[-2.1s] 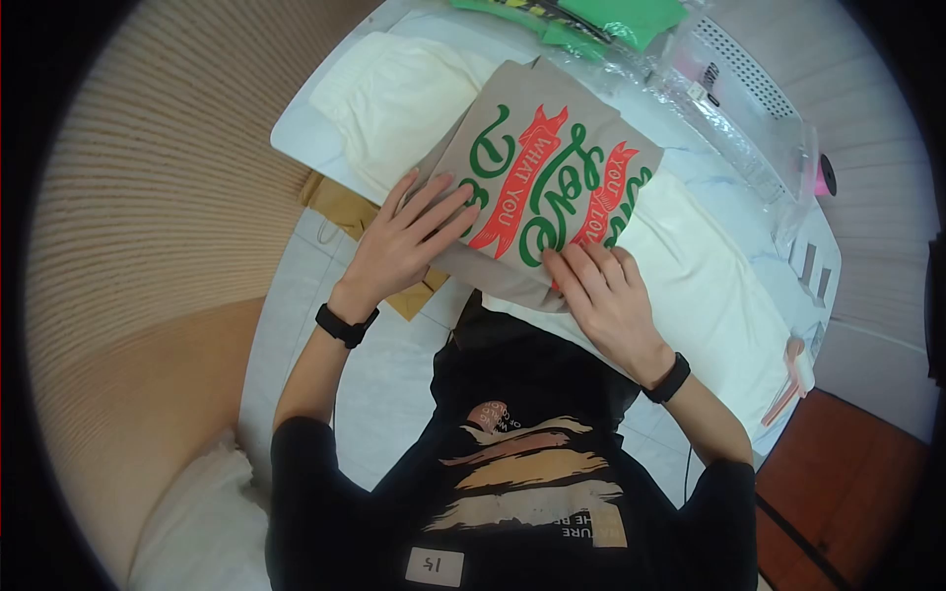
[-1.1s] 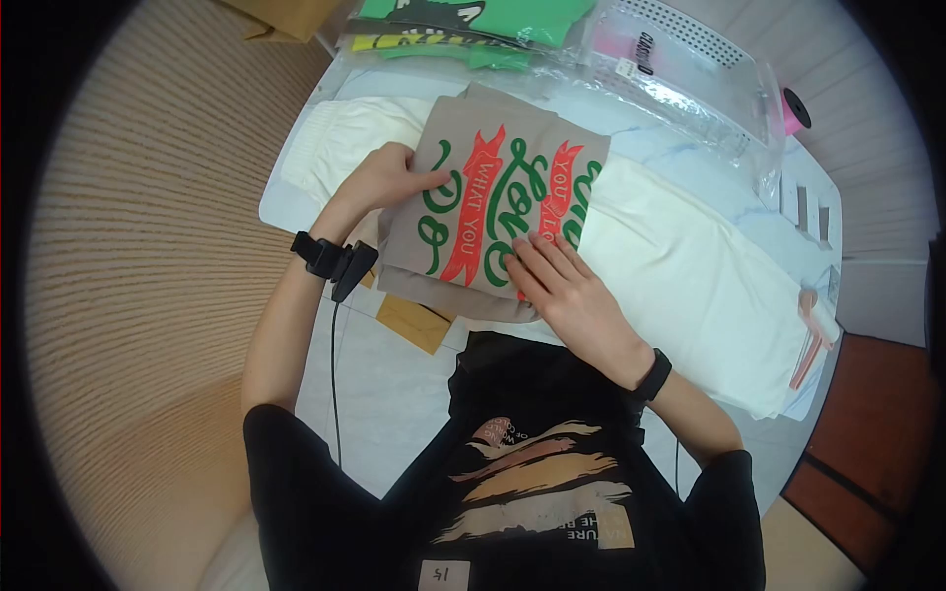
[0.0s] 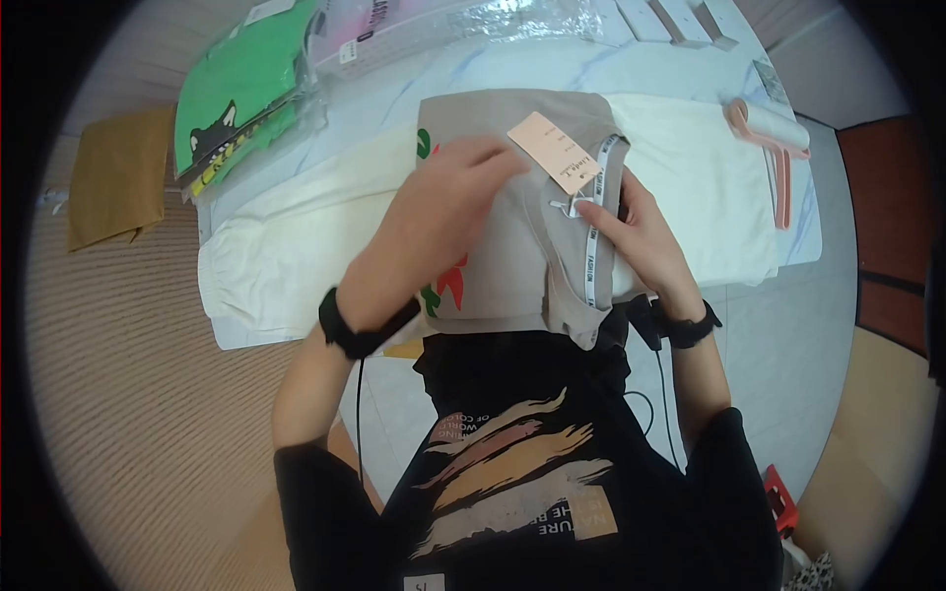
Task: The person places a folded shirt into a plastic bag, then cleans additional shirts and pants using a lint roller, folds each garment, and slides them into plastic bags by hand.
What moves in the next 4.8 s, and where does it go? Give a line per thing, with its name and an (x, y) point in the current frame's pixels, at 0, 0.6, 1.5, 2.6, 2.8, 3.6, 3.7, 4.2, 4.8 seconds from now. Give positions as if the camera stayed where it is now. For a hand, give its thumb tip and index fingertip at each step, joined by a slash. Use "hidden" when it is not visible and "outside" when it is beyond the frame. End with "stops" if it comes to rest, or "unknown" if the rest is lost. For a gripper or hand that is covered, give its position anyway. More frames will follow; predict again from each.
gray-brown printed T-shirt: (514, 222) (509, 217) (480, 296) (518, 246) stops
left hand: (483, 184)/(517, 163) (561, 126)/(624, 139) (360, 216)/(359, 169) (408, 186)/(387, 187) (399, 179)/(380, 186) (411, 324)/(408, 325) (418, 332)/(412, 334) (419, 338)/(416, 343) (426, 226)/(432, 180)
right hand: (577, 203)/(586, 172) (574, 309)/(556, 265) (701, 204)/(666, 176) (606, 135)/(597, 116) (610, 130)/(597, 109) (623, 312)/(630, 310) (628, 313)/(635, 312) (625, 321)/(625, 320) (587, 262)/(593, 188)

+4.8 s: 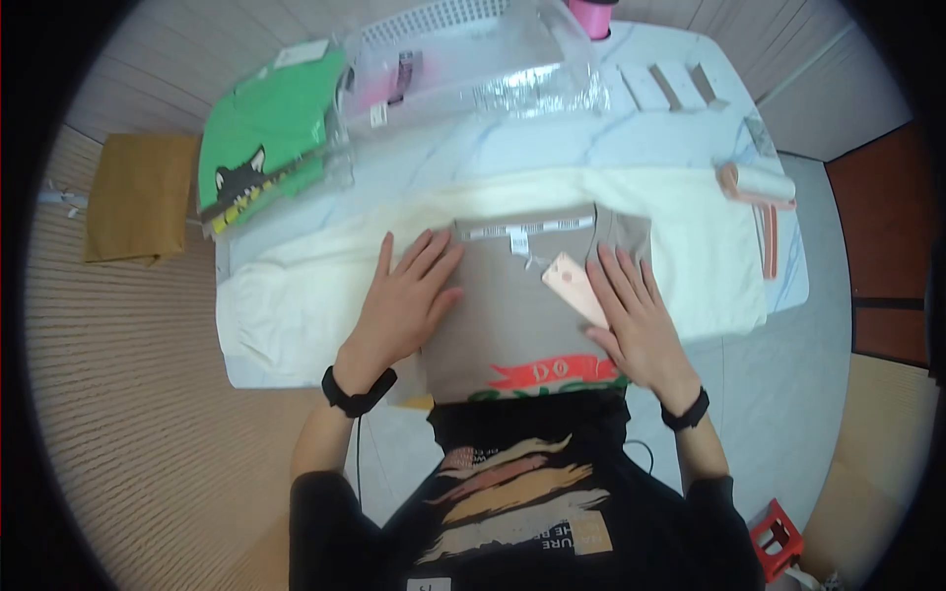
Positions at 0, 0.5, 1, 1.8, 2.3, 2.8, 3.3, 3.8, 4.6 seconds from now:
gray-brown printed T-shirt: (529, 307) (529, 307) (529, 307) (529, 307) (529, 307) (529, 307) (530, 317) (526, 316) (508, 324)
clear CLASSIC TREND plastic bag: (473, 77) (475, 62) (505, 236) (430, 321) (412, 315) (374, 304) (359, 315) (345, 316) (325, 323)
left hand: (449, 291)/(456, 249) (484, 107)/(518, 74) (416, 320)/(446, 299) (417, 358)/(410, 361) (373, 362)/(379, 372) (382, 346)/(372, 357) (414, 312)/(405, 322) (411, 313)/(402, 321) (592, 410)/(600, 335)
right hand: (593, 326)/(599, 260) (588, 353)/(602, 296) (656, 304)/(589, 280) (472, 400)/(478, 389) (442, 401)/(458, 390) (496, 355)/(506, 378) (630, 283)/(659, 282) (583, 296)/(621, 297) (599, 295)/(591, 285)

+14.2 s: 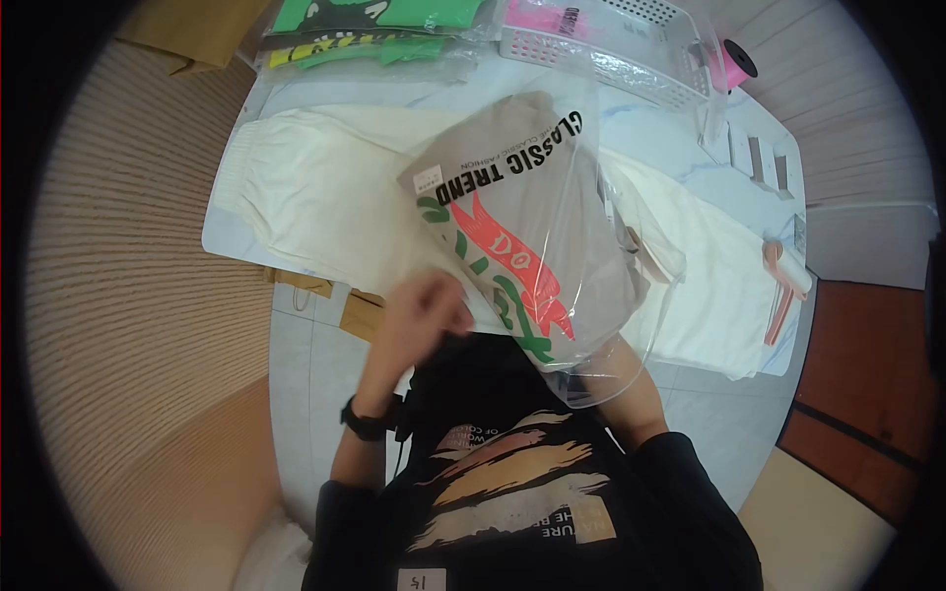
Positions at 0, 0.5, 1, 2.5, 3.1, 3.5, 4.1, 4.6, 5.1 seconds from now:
gray-brown printed T-shirt: hidden (534, 229) (544, 247) (515, 223) (494, 238) (501, 250) (507, 258) (506, 243) (502, 240)
clear CLASSIC TREND plastic bag: hidden (538, 230) (546, 240) (528, 221) (511, 236) (522, 249) (521, 258) (523, 241) (520, 238)
left hand: (463, 281)/(471, 301) (431, 218)/(447, 217) (413, 219)/(429, 218) (519, 354)/(492, 358) (457, 355)/(446, 357) (450, 361)/(453, 358) (477, 375)/(471, 387) (459, 381)/(463, 373) (393, 335)/(398, 339)

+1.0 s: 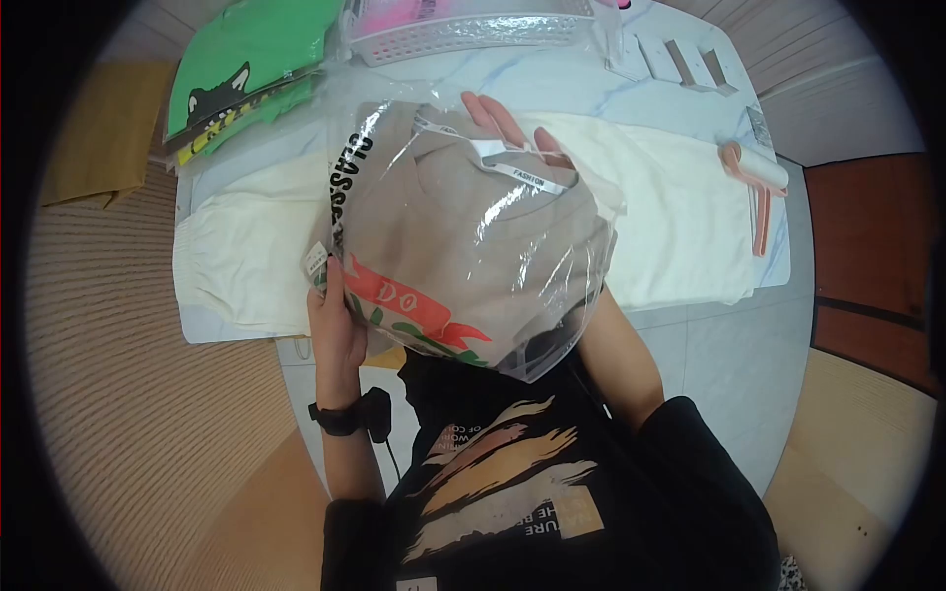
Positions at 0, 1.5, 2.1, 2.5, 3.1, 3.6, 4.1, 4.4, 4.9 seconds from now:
gray-brown printed T-shirt: (466, 236) (414, 230) (398, 252) (407, 262) (424, 264) (418, 249) (416, 248) (415, 260) (421, 258)
clear CLASSIC TREND plastic bag: (466, 229) (426, 222) (414, 243) (427, 253) (438, 259) (435, 241) (432, 239) (427, 252) (439, 250)
left hand: (328, 260)/(347, 250) (463, 355)/(434, 368) (408, 372)/(399, 377) (406, 379)/(410, 375) (440, 383)/(443, 395) (422, 395)/(428, 384) (347, 371)/(354, 372) (300, 235)/(291, 208) (330, 156)/(316, 161)

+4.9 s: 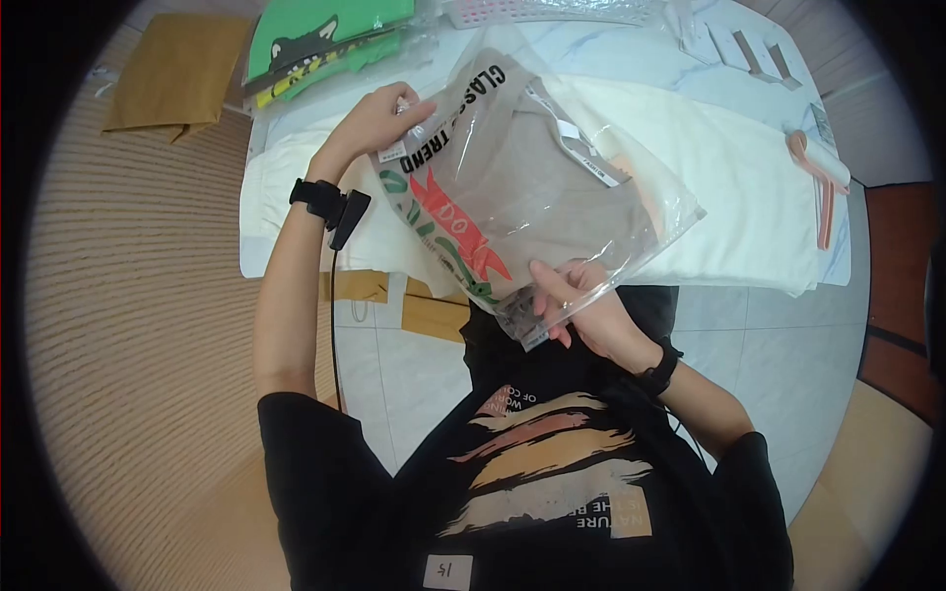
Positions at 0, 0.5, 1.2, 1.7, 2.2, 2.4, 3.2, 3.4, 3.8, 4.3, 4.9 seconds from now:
gray-brown printed T-shirt: (514, 195) (528, 173) (534, 179) (520, 172) (521, 177) (525, 178) (521, 174) (514, 167) (517, 162) (549, 155) (640, 41)
clear CLASSIC TREND plastic bag: (532, 189) (523, 167) (522, 169) (506, 163) (507, 163) (508, 159) (503, 162) (499, 155) (504, 153) (543, 140) outside
left hand: (428, 97)/(411, 103) (374, 180)/(380, 187) (399, 135)/(403, 139) (398, 153)/(398, 138) (397, 153)/(395, 137) (375, 128)/(375, 123) (379, 161)/(382, 160) (393, 146)/(400, 140) (381, 170)/(374, 160) (517, 43)/(521, 22) unknown
right hand: (533, 270)/(540, 308) (636, 204)/(643, 221) (631, 211)/(633, 168) (610, 212)/(608, 171) (638, 214)/(640, 182) (640, 130)/(644, 113) (599, 100)/(607, 84) (586, 86)/(587, 84) (600, 85)/(609, 74) (649, 206)/(662, 204) (763, 160)/(777, 138)

